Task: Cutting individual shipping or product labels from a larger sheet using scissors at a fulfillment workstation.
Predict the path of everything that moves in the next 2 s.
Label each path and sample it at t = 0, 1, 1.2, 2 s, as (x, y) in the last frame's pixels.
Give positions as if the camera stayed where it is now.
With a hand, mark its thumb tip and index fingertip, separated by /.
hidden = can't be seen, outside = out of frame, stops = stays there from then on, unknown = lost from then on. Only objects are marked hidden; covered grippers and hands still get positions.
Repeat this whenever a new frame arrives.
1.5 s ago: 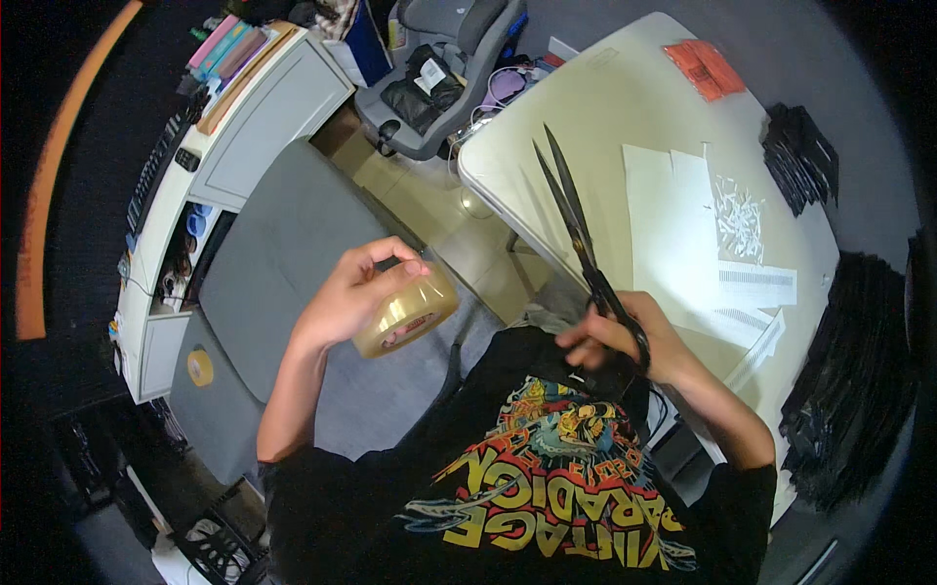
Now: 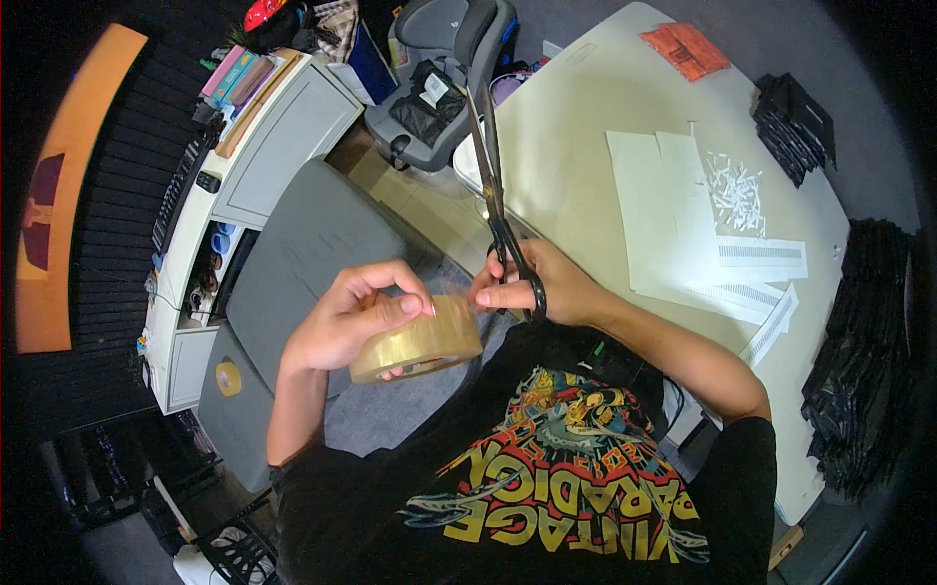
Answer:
roll of clear packing tape: (416, 339) (446, 329) (456, 313) (455, 307)
large black scissors: (496, 216) (547, 166) (502, 137) (489, 139)
left hand: (417, 302)/(419, 312) (460, 290)/(462, 294) (468, 271)/(472, 272) (468, 265)/(474, 261)
right hand: (483, 299)/(500, 278) (542, 217)/(553, 200) (538, 192)/(545, 183) (533, 169)/(540, 165)

